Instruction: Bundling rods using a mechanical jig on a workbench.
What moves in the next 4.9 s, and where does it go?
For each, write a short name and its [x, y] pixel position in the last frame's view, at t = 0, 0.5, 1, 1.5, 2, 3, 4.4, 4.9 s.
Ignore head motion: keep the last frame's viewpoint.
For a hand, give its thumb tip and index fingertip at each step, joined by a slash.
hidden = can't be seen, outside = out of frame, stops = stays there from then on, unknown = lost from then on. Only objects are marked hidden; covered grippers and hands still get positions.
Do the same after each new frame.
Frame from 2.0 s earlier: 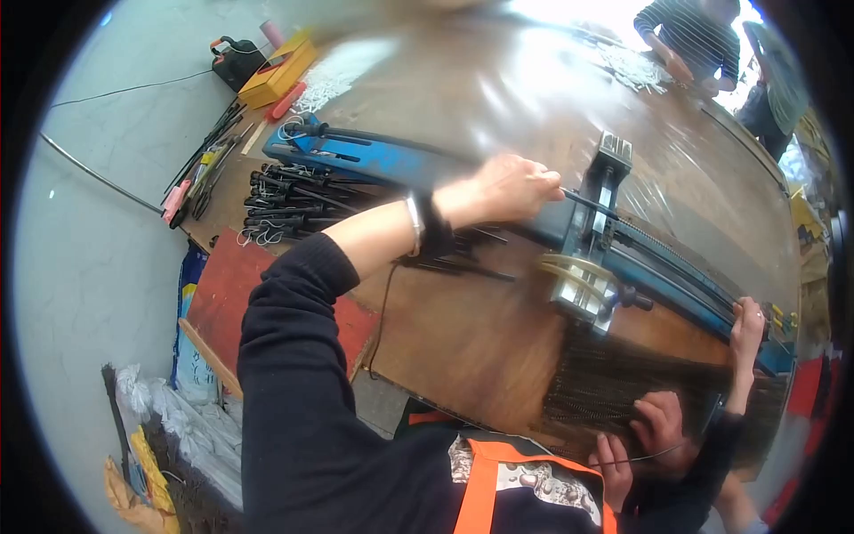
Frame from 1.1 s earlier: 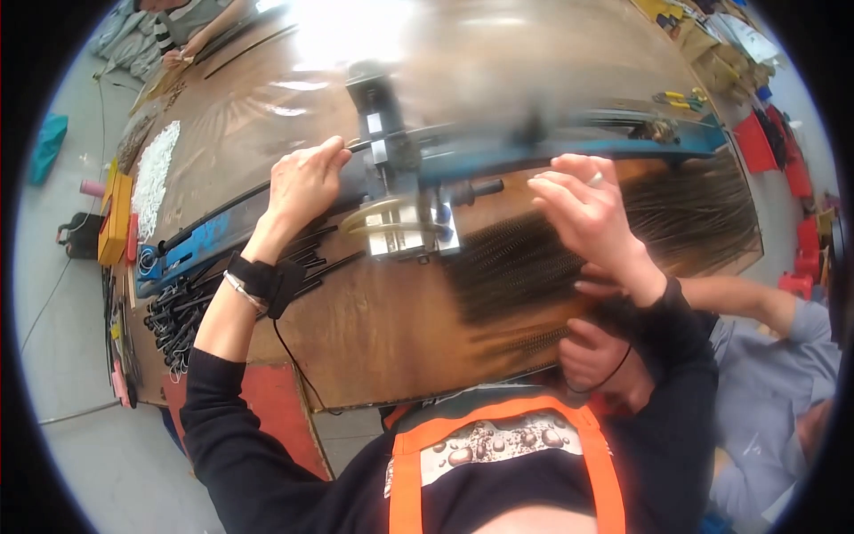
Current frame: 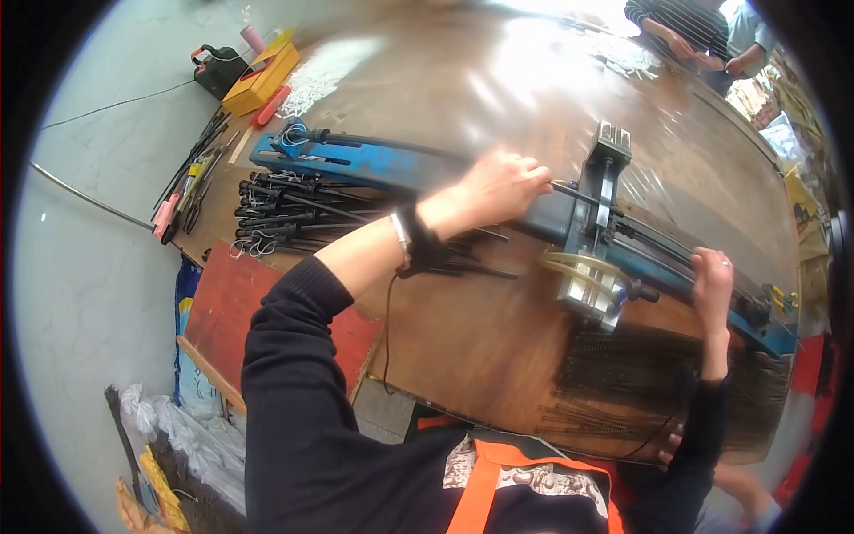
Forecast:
black rod with end fitting: [447, 156] [434, 152] [422, 145] [316, 94] [388, 249] hidden [214, 203] [214, 203]
black rod with end fitting: hidden hidden hidden hidden hidden hidden [354, 245] [328, 303]
long coil spring: [660, 238] [636, 218] [636, 199] [535, 108] hidden hidden [511, 281] [473, 312]
left hand: [551, 188]/[544, 182] [534, 176]/[528, 174] [530, 162]/[518, 158] [336, 87]/[321, 98] [460, 272]/[433, 270] [191, 201]/[186, 197] [415, 261]/[432, 250] [375, 304]/[395, 286]
right hand: [695, 258]/[695, 251] [681, 238]/[678, 241] [687, 226]/[688, 226] [558, 151]/[562, 163] [729, 288]/[731, 292] [629, 343]/[622, 335] [503, 322]/[493, 301] [485, 325]/[486, 314]

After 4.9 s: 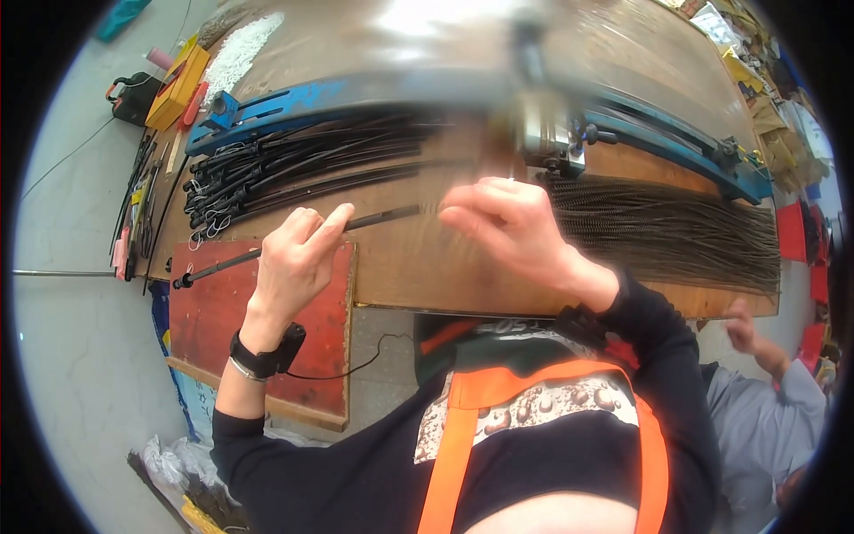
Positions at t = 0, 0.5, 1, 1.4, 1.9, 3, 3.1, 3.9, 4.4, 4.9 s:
black rod with end fitting: [287, 244] [308, 221] [519, 75] [506, 71] [458, 98] [319, 66] [318, 70] [390, 79] [411, 64] [420, 56]
long coil spring: [434, 207] [568, 161] [646, 142] [654, 135] hidden outside outside [640, 128] hidden hidden
left hand: [335, 234]/[349, 207] [378, 226]/[406, 191] [533, 91]/[582, 85] [513, 80]/[558, 69] [449, 91]/[482, 69] [331, 69]/[329, 53] [329, 71]/[329, 54] [518, 87]/[499, 89] [507, 72]/[493, 73] [507, 65]/[491, 65]
right hand: [450, 217]/[448, 205] [513, 231]/[510, 206] [628, 130]/[644, 102] [617, 135]/[635, 102] [601, 126]/[604, 107] [547, 60]/[553, 65] [573, 64]/[576, 70] [712, 155]/[715, 157] [666, 156]/[665, 142] [620, 151]/[625, 138]

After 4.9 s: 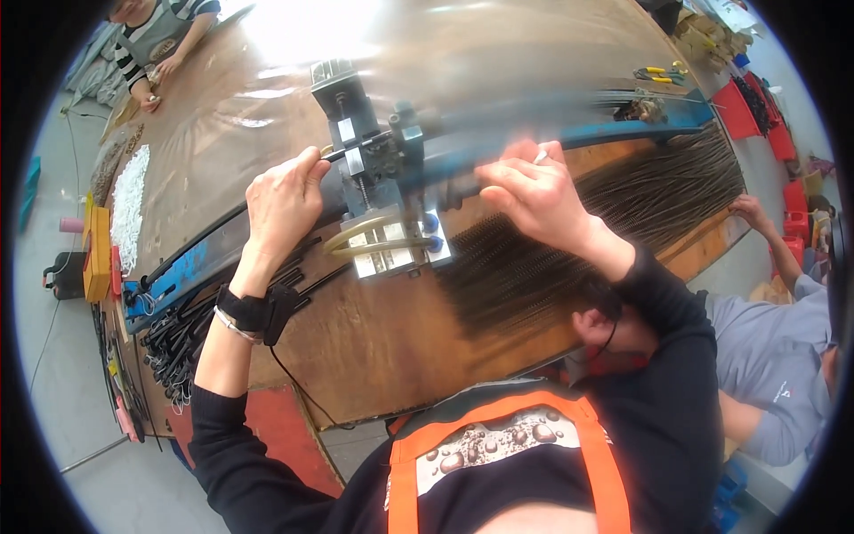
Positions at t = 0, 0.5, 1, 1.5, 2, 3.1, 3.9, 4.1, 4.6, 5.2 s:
black rod with end fitting: hidden hidden hidden [246, 357] [289, 399] [363, 176] [302, 225] [299, 239] [129, 219] [165, 278]
long coil spring: hidden hidden hidden [530, 328] [505, 305] [523, 158] [597, 217] [511, 189] [216, 34] [212, 121]
left hand: [324, 161]/[310, 169] [329, 163]/[319, 170] [329, 152]/[321, 145] [290, 322]/[278, 323] [410, 355]/[394, 358] [399, 171]/[419, 147] [369, 207]/[396, 176] [352, 220]/[371, 190] [131, 230]/[122, 204] [168, 281]/[159, 263]
right hand: [485, 195]/[486, 177] [468, 199]/[468, 182] [486, 205]/[490, 194] [484, 362]/[467, 362] [461, 333]/[450, 329] [564, 156]/[574, 120] [503, 201]/[506, 157] [471, 210]/[469, 171] [424, 131]/[415, 122] [307, 173]/[307, 166]

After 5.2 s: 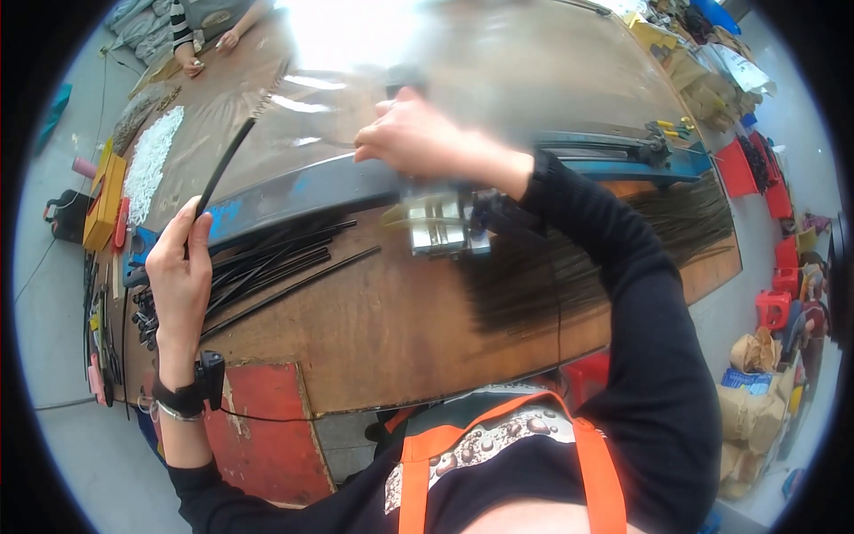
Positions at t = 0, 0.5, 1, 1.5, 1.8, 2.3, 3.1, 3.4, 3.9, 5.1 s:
black rod with end fitting: [195, 216] [255, 201] [258, 202] [274, 195] [269, 178] [275, 181] [236, 177] [236, 177] [236, 177] hidden
black rod with end fitting: hidden hidden hidden hidden hidden hidden [288, 300] [276, 336] [361, 345] hidden
long coil spring: [274, 83] [534, 147] [545, 149] [549, 156] [519, 149] hidden hidden hidden hidden hidden
long coil spring: hidden hidden hidden hidden hidden hidden hidden [552, 328] [554, 296] [640, 226]
left hand: [200, 219]/[194, 199] [347, 170]/[341, 173] [392, 170]/[373, 176] [398, 165]/[383, 168] [379, 156]/[367, 160] [367, 155]/[356, 158] [305, 237]/[298, 230] [359, 302]/[344, 301] [429, 329]/[413, 335] [493, 147]/[510, 131]
right hand: [362, 152]/[361, 146] [620, 144]/[621, 141] [626, 154]/[627, 154] [631, 165]/[633, 160] [592, 174]/[591, 152] [521, 216]/[517, 194] [502, 361]/[492, 358] [499, 348]/[488, 345] [496, 309]/[493, 307] [597, 175]/[604, 161]

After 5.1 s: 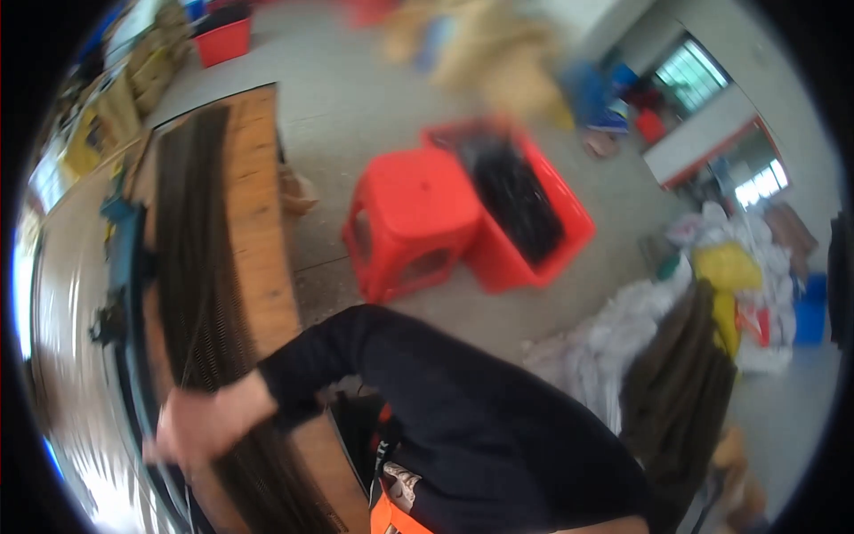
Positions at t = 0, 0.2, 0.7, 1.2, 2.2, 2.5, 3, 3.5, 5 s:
long coil spring: [207, 354] [198, 339] [199, 442] hidden outside [170, 471] [173, 467] hidden hidden
left hand: outside outside/[180, 527] outside unknown
right hand: [171, 452]/[154, 440] [181, 472]/[167, 462] outside outside [147, 495]/[150, 500] [140, 408]/[137, 404] [146, 401]/[142, 401] [217, 515]/[205, 526] outside

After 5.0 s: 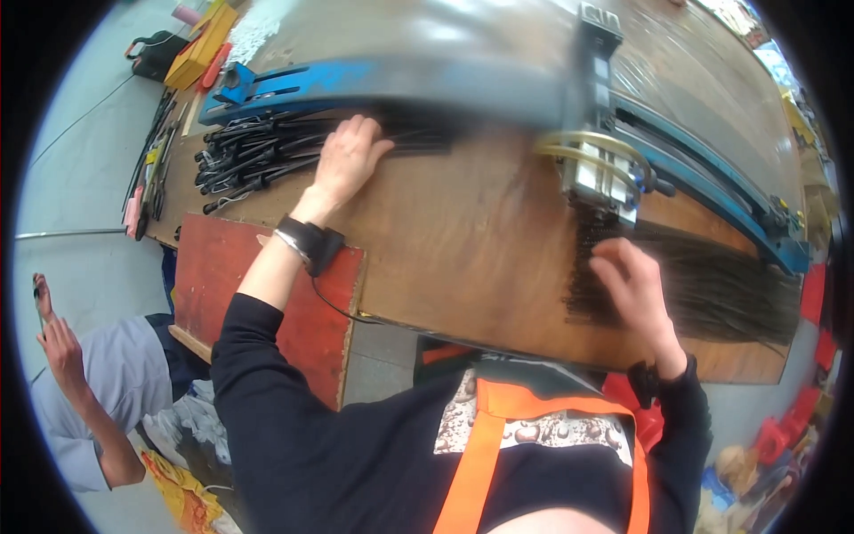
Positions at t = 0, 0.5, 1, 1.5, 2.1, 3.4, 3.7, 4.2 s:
black rod with end fitting: [327, 158] [447, 212] [547, 196] [605, 73] [686, 122] [597, 87] [631, 109] hidden
long coil spring: [660, 274] [661, 253] [696, 256] [715, 177] [741, 225] [725, 192] [743, 217] hidden
left hand: [388, 145]/[376, 134] [462, 221]/[486, 207] [517, 208]/[545, 187] [595, 84]/[622, 80] [683, 137]/[706, 141] [593, 87]/[627, 89] [591, 87]/[616, 81] [366, 13]/outside
right hand: [594, 262]/[598, 258] [588, 237]/[592, 229] [621, 226]/[639, 207] [714, 192]/[733, 178] [766, 224]/[772, 219] [685, 164]/[698, 151] [676, 156]/[684, 138] [635, 125]/[629, 122]

